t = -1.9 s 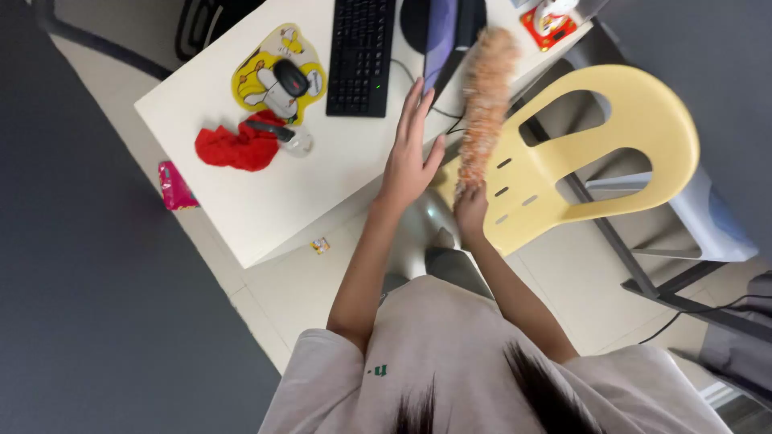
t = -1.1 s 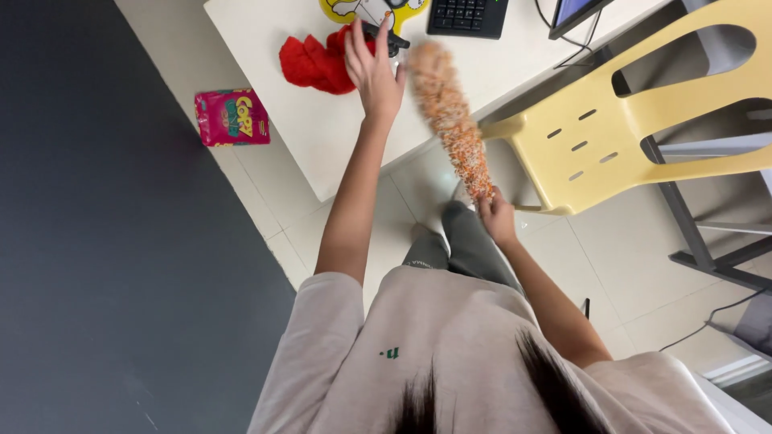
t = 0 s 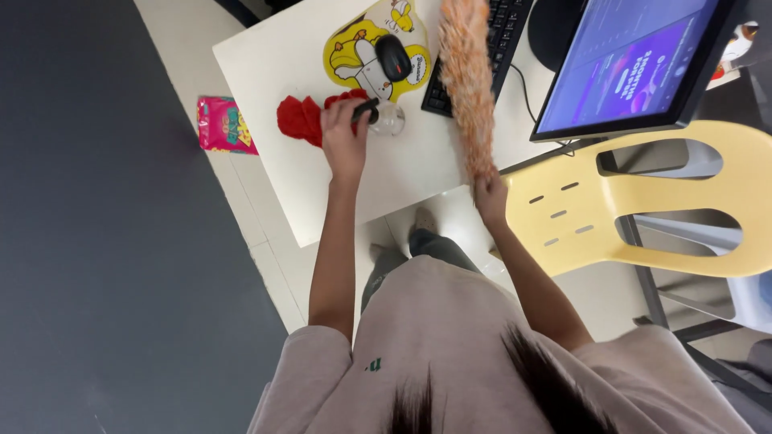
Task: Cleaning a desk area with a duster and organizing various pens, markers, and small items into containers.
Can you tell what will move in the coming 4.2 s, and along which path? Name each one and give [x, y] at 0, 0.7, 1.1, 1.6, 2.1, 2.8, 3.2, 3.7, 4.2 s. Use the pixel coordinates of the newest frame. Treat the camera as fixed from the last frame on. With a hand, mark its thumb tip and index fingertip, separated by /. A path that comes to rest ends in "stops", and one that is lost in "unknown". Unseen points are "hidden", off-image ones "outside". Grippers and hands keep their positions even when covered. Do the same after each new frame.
orange fluffy duster: [469, 82] [402, 227] [369, 217] [400, 207] [333, 174] [272, 98] [335, 93] outside [328, 4]
clear spray bottle with black trigger: [382, 117] [426, 129] [455, 131] [453, 120] stops
red cloth: [306, 118] [306, 118] [306, 118] [320, 121] [262, 142] [212, 188] [227, 186] [284, 131] [271, 96]
left hand: [368, 113]/[361, 101] [430, 131]/[433, 117] [458, 135]/[469, 128] [368, 126]/[364, 94] [258, 156]/[239, 147] [195, 180]/[202, 166] [204, 162]/[222, 155] [263, 106]/[278, 104] [252, 72]/[268, 72]
right hand: [478, 174]/[482, 166] [471, 246]/[471, 246] [445, 249]/[439, 240] [459, 250]/[457, 248] [384, 227]/[387, 219] [292, 164]/[300, 155] [328, 153]/[334, 148] [389, 34]/[396, 23] [334, 100]/[337, 88]

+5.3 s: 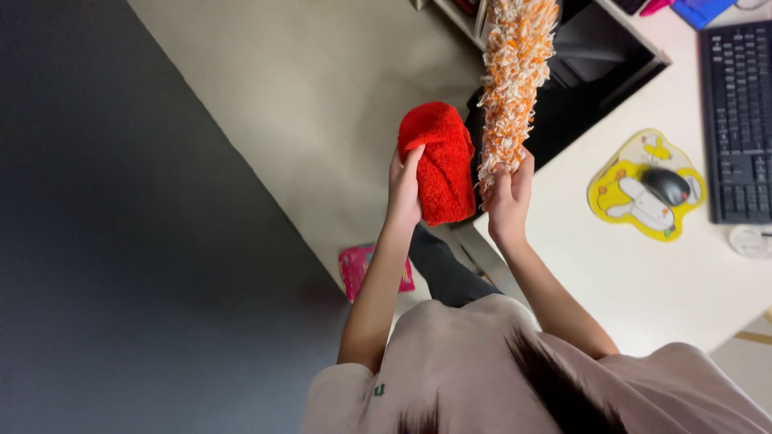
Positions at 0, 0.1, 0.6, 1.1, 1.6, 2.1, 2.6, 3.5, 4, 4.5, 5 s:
orange fluffy duster: [514, 78] [496, 40] outside outside outside outside stops
red cloth: [439, 160] [432, 131] [446, 19] outside outside outside outside [594, 131] [600, 127] stops
left hand: [418, 146]/[419, 131] [411, 108]/[413, 94] outside outside outside outside outside [579, 97]/[602, 84] outside outside outside
right hand: [503, 164]/[510, 143] [485, 132]/[495, 110] outside outside outside outside outside [617, 109]/[650, 101] outside outside outside

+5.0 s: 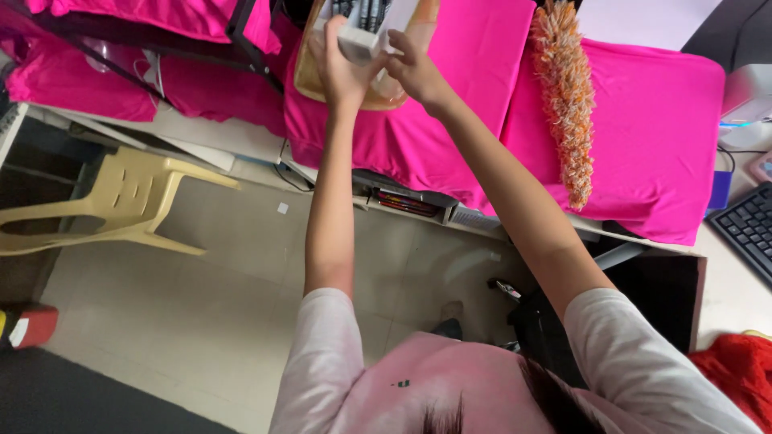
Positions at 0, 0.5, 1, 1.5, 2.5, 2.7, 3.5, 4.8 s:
clear organizer of pens and markers: [368, 27] [396, 55] [598, 267] outside outside outside outside outside
left hand: [383, 53]/[341, 17] [390, 118]/[349, 71] [511, 314]/[517, 263] outside outside outside outside outside
right hand: [386, 57]/[391, 29] [511, 60]/[526, 21] [644, 332]/[712, 244] outside outside outside outside outside

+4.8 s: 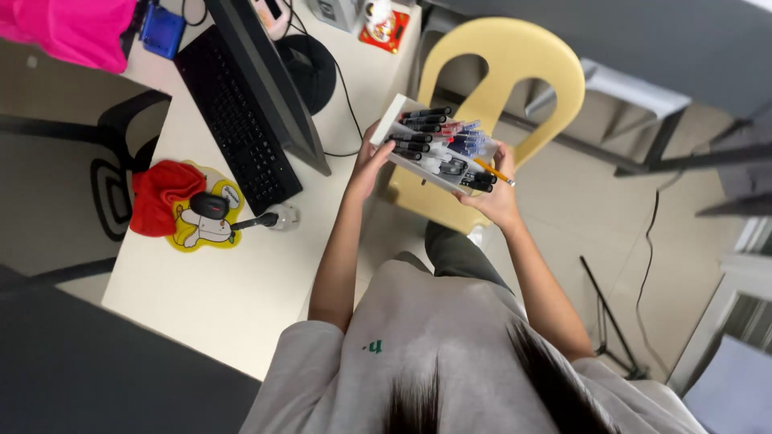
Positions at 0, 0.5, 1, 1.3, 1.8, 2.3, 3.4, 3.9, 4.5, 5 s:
clear organizer of pens and markers: [437, 147] [418, 86] [421, 74] [419, 77] [409, 72] [398, 75] [401, 56] [405, 58] [404, 56] [391, 47]
left hand: [393, 144]/[386, 119] [385, 105]/[364, 115] [392, 112]/[361, 94] [367, 111]/[371, 114] [364, 103]/[355, 106] [366, 107]/[349, 119] [375, 85]/[351, 83] [382, 78]/[349, 79] [375, 93]/[364, 93] [363, 111]/[376, 102]
right hand: [454, 192]/[495, 139] [439, 125]/[472, 66] [453, 94]/[466, 25] [460, 78]/[440, 7] [452, 84]/[439, 10] [437, 46]/[432, 41] [449, 36]/[436, 42] [459, 33]/[441, 43] [448, 26]/[444, 17] [413, 13]/outside

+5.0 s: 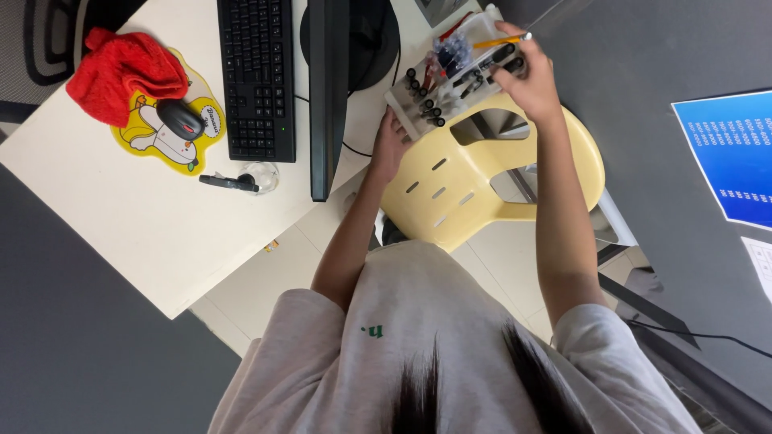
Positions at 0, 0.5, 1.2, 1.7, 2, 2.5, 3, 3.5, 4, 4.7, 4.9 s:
clear organizer of pens and markers: [451, 75] [438, 69] [430, 65] [420, 68] stops
left hand: [388, 111]/[405, 103] [373, 104]/[370, 99] [363, 103]/[381, 84] [358, 110]/[389, 96] [362, 117]/[383, 102] [376, 121]/[394, 102] [381, 114]/[395, 98] [383, 112]/[395, 97] [389, 110]/[401, 103] [387, 114]/[398, 113] [381, 114]/[390, 112]
right hand: [494, 69]/[500, 23] [475, 67]/[476, 21] [470, 65]/[476, 13] [458, 65]/[458, 12] [449, 68]/[440, 16] [439, 65]/[418, 26] [447, 69]/[429, 22] [439, 97]/[451, 20] [431, 115]/[436, 107] [420, 119]/[431, 108] [432, 114]/[440, 104]

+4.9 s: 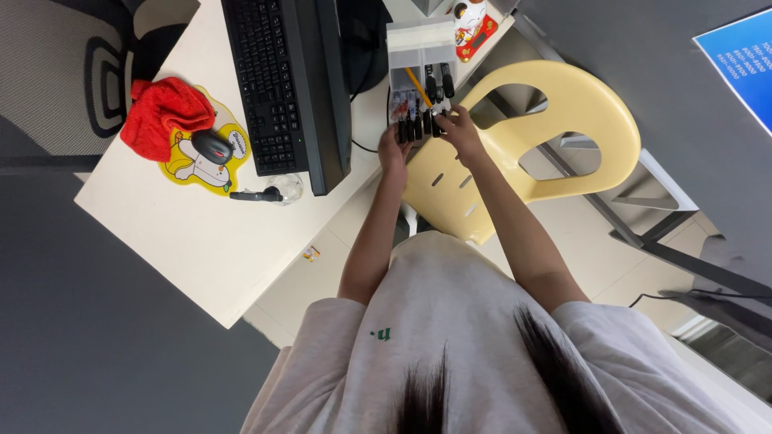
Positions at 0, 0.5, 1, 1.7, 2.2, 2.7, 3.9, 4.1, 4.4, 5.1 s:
clear organizer of pens and markers: [421, 75] [417, 76] [413, 76] [420, 94] [466, 126] [472, 120] [465, 120] [478, 117] [521, 131] [520, 105]
lucky cat figurine on red base: [472, 27] [472, 27] [472, 27] [472, 27] [472, 27] [472, 27] [472, 27] [472, 27] [477, 31] [436, 89]
left hand: [390, 127]/[399, 123] [389, 118]/[400, 117] [376, 123]/[402, 117] [359, 129]/[379, 127] [409, 127]/[403, 104] [465, 135]/[434, 88] [408, 117]/[407, 97] [426, 105]/[421, 86] [475, 49]/[452, 15] [431, 101]/[418, 65]
right hand: [439, 119]/[447, 107] [447, 109]/[445, 97] [462, 56]/[464, 2] [459, 63]/[467, 15] [510, 137]/[498, 122] [506, 128]/[501, 123] [506, 146]/[528, 111] [514, 151]/[525, 127] [553, 173]/[564, 153] [551, 151]/[564, 131]

